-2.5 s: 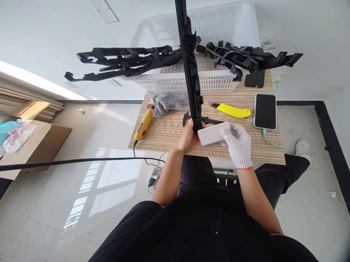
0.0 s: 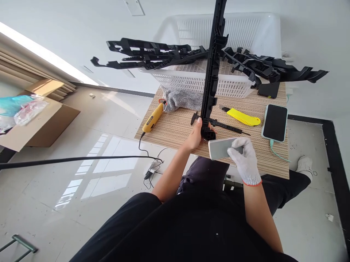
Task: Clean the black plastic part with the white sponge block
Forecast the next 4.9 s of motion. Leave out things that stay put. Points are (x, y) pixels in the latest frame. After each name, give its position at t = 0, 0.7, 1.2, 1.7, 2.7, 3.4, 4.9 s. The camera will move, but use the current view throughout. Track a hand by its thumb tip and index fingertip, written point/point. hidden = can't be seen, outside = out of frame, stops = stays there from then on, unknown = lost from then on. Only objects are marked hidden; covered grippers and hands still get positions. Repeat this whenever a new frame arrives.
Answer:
white and gray sponge block: (224, 148) (226, 132) (227, 133) (226, 134) (225, 137) (224, 141) (213, 141)
left hand: (199, 116)/(210, 129) (200, 116)/(210, 129) (201, 115)/(210, 127) (201, 116)/(211, 128) (202, 116)/(211, 128) (201, 116)/(211, 129) (190, 115)/(212, 129)
right hand: (225, 149)/(233, 144) (228, 139)/(230, 129) (227, 140)/(224, 135) (225, 141)/(223, 136) (225, 143)/(222, 139) (229, 145)/(225, 141) (220, 143)/(215, 138)

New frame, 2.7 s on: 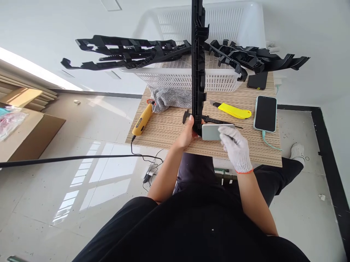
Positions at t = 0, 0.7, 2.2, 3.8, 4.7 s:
long black plastic bracket: (199, 65) (201, 66) (201, 67) (181, 83) (191, 84)
white and gray sponge block: (218, 132) (217, 136) (206, 138) (217, 141) (210, 135)
left hand: (192, 113)/(203, 125) (191, 114)/(203, 126) (179, 114)/(204, 126) (184, 118)/(204, 126) (196, 120)/(205, 114)
right hand: (218, 138)/(214, 134) (222, 140)/(218, 137) (212, 140)/(208, 135) (221, 143)/(220, 138) (220, 133)/(222, 118)

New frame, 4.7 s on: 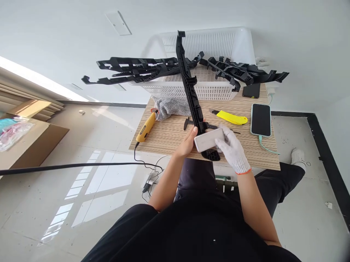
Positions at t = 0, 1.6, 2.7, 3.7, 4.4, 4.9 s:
long black plastic bracket: (191, 95) (191, 95) (199, 96) (199, 97) (193, 97) (194, 96)
white and gray sponge block: (209, 140) hidden (209, 148) hidden (210, 145) (208, 147)
left hand: (196, 126)/(204, 121) (200, 130)/(209, 132) (202, 134)/(209, 137) (202, 134)/(209, 136) (201, 132)/(209, 132) (202, 133)/(208, 133)

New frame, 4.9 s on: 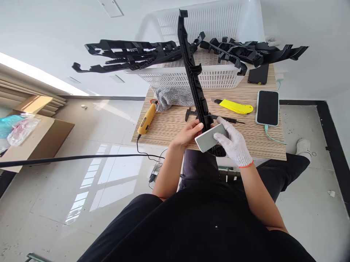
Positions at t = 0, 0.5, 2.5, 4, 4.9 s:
long black plastic bracket: (195, 83) (197, 83) (189, 74) (196, 70) (206, 68)
white and gray sponge block: (211, 138) hidden (197, 114) (201, 110) (206, 111)
left hand: (204, 123)/(211, 124) (204, 125)/(211, 125) (186, 114)/(207, 113) (211, 113)/(205, 102) (206, 110)/(204, 102)

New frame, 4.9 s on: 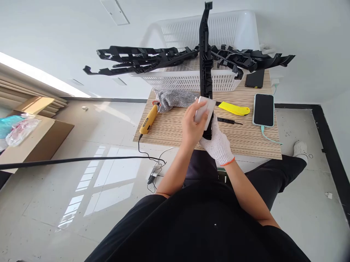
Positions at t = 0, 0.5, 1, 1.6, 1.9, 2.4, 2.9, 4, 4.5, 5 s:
long black plastic bracket: (206, 73) (202, 73) (205, 75) (207, 72) (214, 73) (209, 72) (221, 73) (207, 71) stops
white and gray sponge block: (205, 112) (201, 112) (180, 112) (204, 113) (173, 107) (204, 110) (209, 110) (201, 109) (224, 108) (213, 108)
left hand: (205, 111)/(204, 103) (203, 110)/(199, 100) (183, 109)/(178, 100) (204, 112)/(201, 100) (175, 107)/(172, 97) (201, 109)/(199, 98) (210, 109)/(209, 98) (202, 109)/(198, 97) (223, 122)/(232, 111) (220, 116)/(222, 101)
right hand: (199, 136)/(215, 114) (198, 136)/(214, 114) (200, 137)/(214, 114) (200, 136)/(215, 115) (202, 136)/(219, 114) (204, 137)/(220, 114) (207, 135)/(225, 114) (206, 138)/(219, 115) unknown

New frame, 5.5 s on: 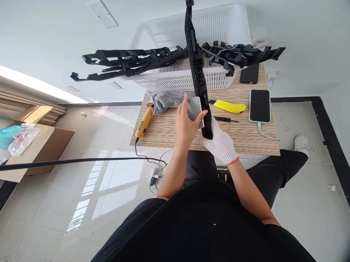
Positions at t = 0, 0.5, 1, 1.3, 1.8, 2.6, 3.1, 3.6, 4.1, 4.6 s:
long black plastic bracket: (197, 68) (202, 67) (212, 66) (198, 71) (192, 78) (197, 74) (205, 74) (211, 77) (218, 68) (213, 64)
white and gray sponge block: (195, 111) (205, 111) (208, 111) (197, 114) (191, 108) (198, 122) (198, 102) (183, 48) (206, 69) (208, 64)
left hand: (205, 111)/(191, 93) (210, 104)/(199, 91) (214, 106)/(204, 96) (204, 109)/(195, 99) (196, 104)/(186, 93) (203, 117)/(193, 107) (203, 99)/(195, 90) (191, 46)/(186, 27) (209, 66)/(214, 53) (204, 61)/(211, 56)

